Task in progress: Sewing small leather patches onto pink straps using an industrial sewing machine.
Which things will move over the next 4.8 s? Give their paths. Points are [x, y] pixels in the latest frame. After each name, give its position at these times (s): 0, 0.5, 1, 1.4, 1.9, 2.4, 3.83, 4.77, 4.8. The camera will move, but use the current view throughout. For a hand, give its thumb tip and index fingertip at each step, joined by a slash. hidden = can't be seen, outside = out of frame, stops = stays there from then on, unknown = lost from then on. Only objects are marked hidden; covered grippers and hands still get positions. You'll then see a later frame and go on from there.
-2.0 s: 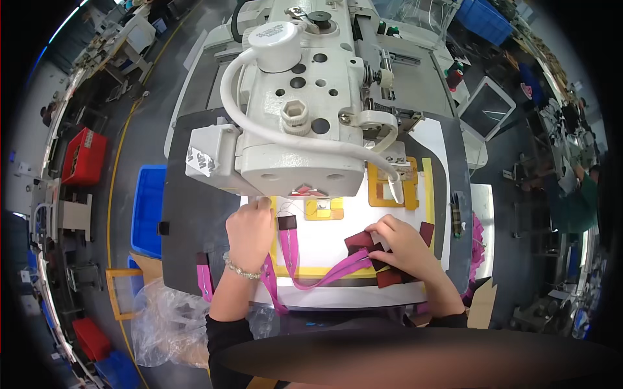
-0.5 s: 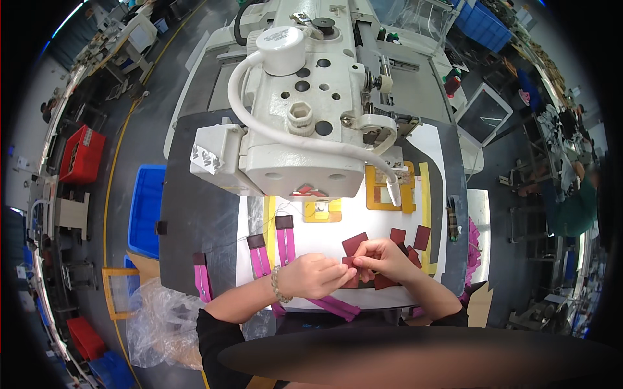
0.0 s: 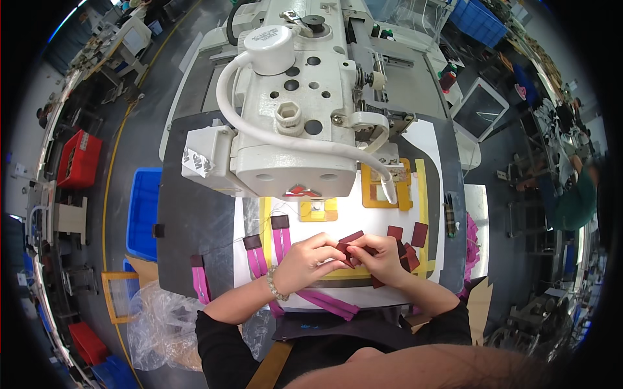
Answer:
dark red leather patch: [347, 254] [341, 250] [339, 248] [337, 246] [336, 245] [335, 245] [338, 251] stops
left hand: [341, 269]/[344, 259] [335, 253]/[330, 251] [336, 252]/[326, 250] [336, 252]/[326, 249] [335, 250]/[322, 251] [333, 251]/[319, 251] [337, 261]/[326, 257] [334, 253]/[327, 257] [334, 254]/[325, 257]
right hand: [350, 249]/[348, 250] [340, 263]/[340, 253] [340, 259]/[339, 253] stops

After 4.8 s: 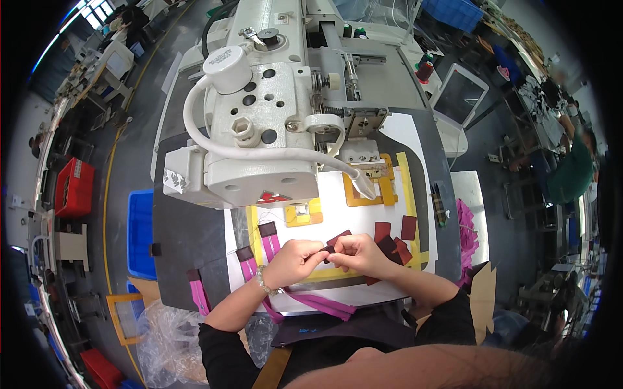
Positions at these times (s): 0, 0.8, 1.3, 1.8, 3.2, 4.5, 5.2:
dark red leather patch: [328, 251] [304, 210] [302, 209] hidden [302, 210] stops
pink zipper strap with leather end patch: [298, 296] [273, 289] [275, 287] [275, 287] [275, 287] [263, 303] [246, 290]
left hand: [325, 255]/[317, 260] [275, 222]/[266, 207] [302, 237]/[302, 220] [307, 241]/[307, 223] [296, 231]/[297, 218] [269, 263]/[278, 248] [231, 252]/[235, 237]
right hand: [330, 258]/[336, 260] [306, 207]/[315, 212] [305, 206]/[313, 213] [304, 207]/[314, 213] [327, 227]/[310, 214] [324, 233]/[311, 217] [495, 252]/[497, 247]

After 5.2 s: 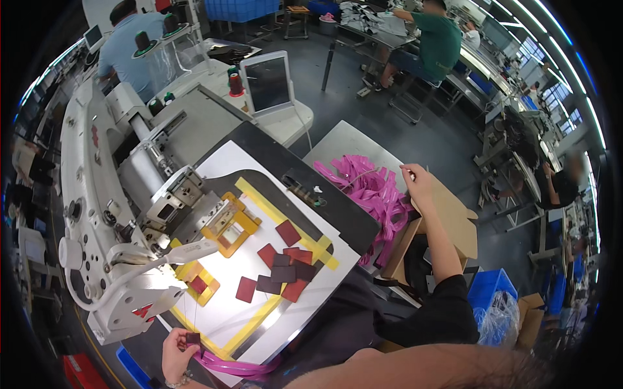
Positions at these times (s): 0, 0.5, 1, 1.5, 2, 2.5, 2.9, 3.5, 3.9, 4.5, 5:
bunch of pink zipper straps: hidden hidden [388, 227] [429, 199] [281, 306] [264, 300] [265, 301] [259, 304] stops
plain pink zipper strap: hidden hidden hidden hidden hidden [250, 285] [249, 274] [256, 261] [247, 256] [248, 241] [250, 232]
left hand: [198, 349]/[191, 336] [185, 346]/[173, 332] [191, 352]/[175, 333] [199, 358]/[179, 339] [279, 338]/[224, 305] [249, 326]/[231, 302] [247, 313]/[228, 294] [217, 296]/[216, 298] [212, 298]/[209, 297] [235, 303]/[220, 294] [241, 302]/[219, 284]
right hand: [404, 172]/[402, 167] [373, 228]/[394, 212] [383, 218]/[388, 217] [432, 188]/[436, 178] [305, 293]/[293, 287] [264, 302]/[251, 294] [252, 279]/[252, 280] [259, 217]/[241, 207] [276, 216]/[285, 219] [260, 204]/[260, 190] [244, 260]/[228, 268]

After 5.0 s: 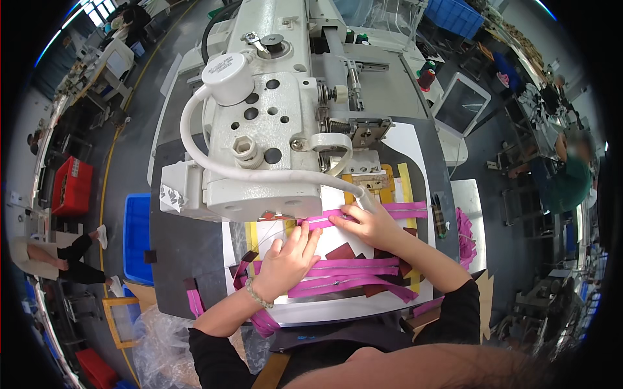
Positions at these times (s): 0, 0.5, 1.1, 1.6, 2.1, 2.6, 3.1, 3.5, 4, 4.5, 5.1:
plain pink zipper strap: [380, 211] [383, 209] [387, 210] [383, 209] [397, 210] [409, 208] [409, 207] [408, 209] [412, 209] [391, 209] [385, 213]
left hand: [315, 257]/[315, 229] [318, 258]/[317, 227] [323, 261]/[315, 224] [321, 271]/[318, 258] [329, 269]/[325, 244] [331, 273]/[325, 246] [327, 269]/[324, 248] [329, 272]/[325, 248] [331, 273]/[326, 249] [323, 273]/[323, 252] [321, 275]/[321, 260]
right hand: [351, 227]/[333, 222] [352, 221]/[336, 214] [340, 220]/[332, 211] [330, 207]/[325, 186] [350, 227]/[333, 220] [350, 228]/[339, 224] [348, 229]/[336, 224] [350, 229]/[340, 224] [351, 229]/[339, 224] [341, 232]/[329, 221] [340, 233]/[326, 222]

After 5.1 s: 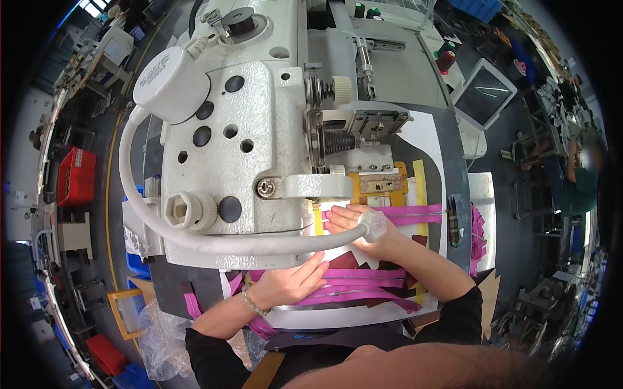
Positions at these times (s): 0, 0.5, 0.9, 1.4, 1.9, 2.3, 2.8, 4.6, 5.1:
plain pink zipper strap: [394, 215] [393, 214] [394, 214] [394, 213] [395, 213] [396, 213] [400, 213] [494, 332] [485, 349]
left hand: [321, 280]/[322, 265] [321, 280]/[321, 265] [320, 280]/[320, 266] [320, 279]/[321, 266] [319, 277]/[320, 265] [321, 278]/[321, 263] [321, 277]/[322, 264] [308, 266]/[309, 256] [305, 263]/[306, 253]
right hand: [343, 235]/[328, 223] [345, 234]/[330, 224] [344, 233]/[328, 224] [345, 232]/[328, 223] [346, 232]/[336, 223] [345, 230]/[336, 225] [352, 230]/[342, 224] [506, 338]/[505, 338] [495, 358]/[493, 357]

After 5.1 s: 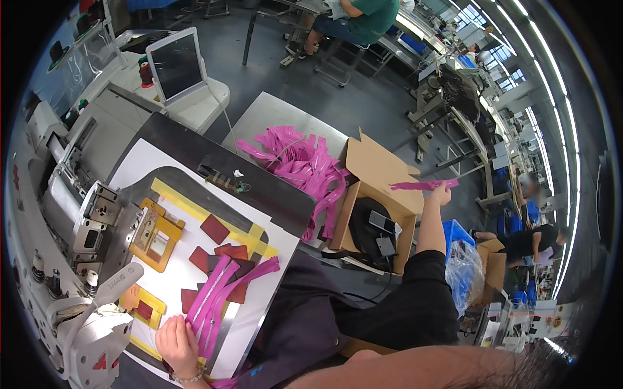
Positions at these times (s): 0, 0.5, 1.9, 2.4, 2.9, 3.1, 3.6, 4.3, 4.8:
plain pink zipper strap: [425, 185] [436, 210] [395, 194] [364, 195] [366, 191] [365, 189] [362, 194] [348, 211] [348, 211]
left hand: [186, 323]/[179, 317] [184, 322]/[177, 317] [185, 322]/[179, 316] [185, 323]/[179, 317] [186, 323]/[180, 317] [186, 324]/[180, 317] [187, 324]/[181, 318] [185, 321]/[180, 317] [180, 339]/[175, 331]
right hand: [442, 178]/[440, 180] [453, 204]/[449, 209] [412, 196]/[407, 198] [362, 202]/[362, 198] [356, 199]/[356, 193] [354, 197]/[355, 189] [341, 213]/[349, 195] [318, 160]/[318, 154] [227, 261]/[212, 260]

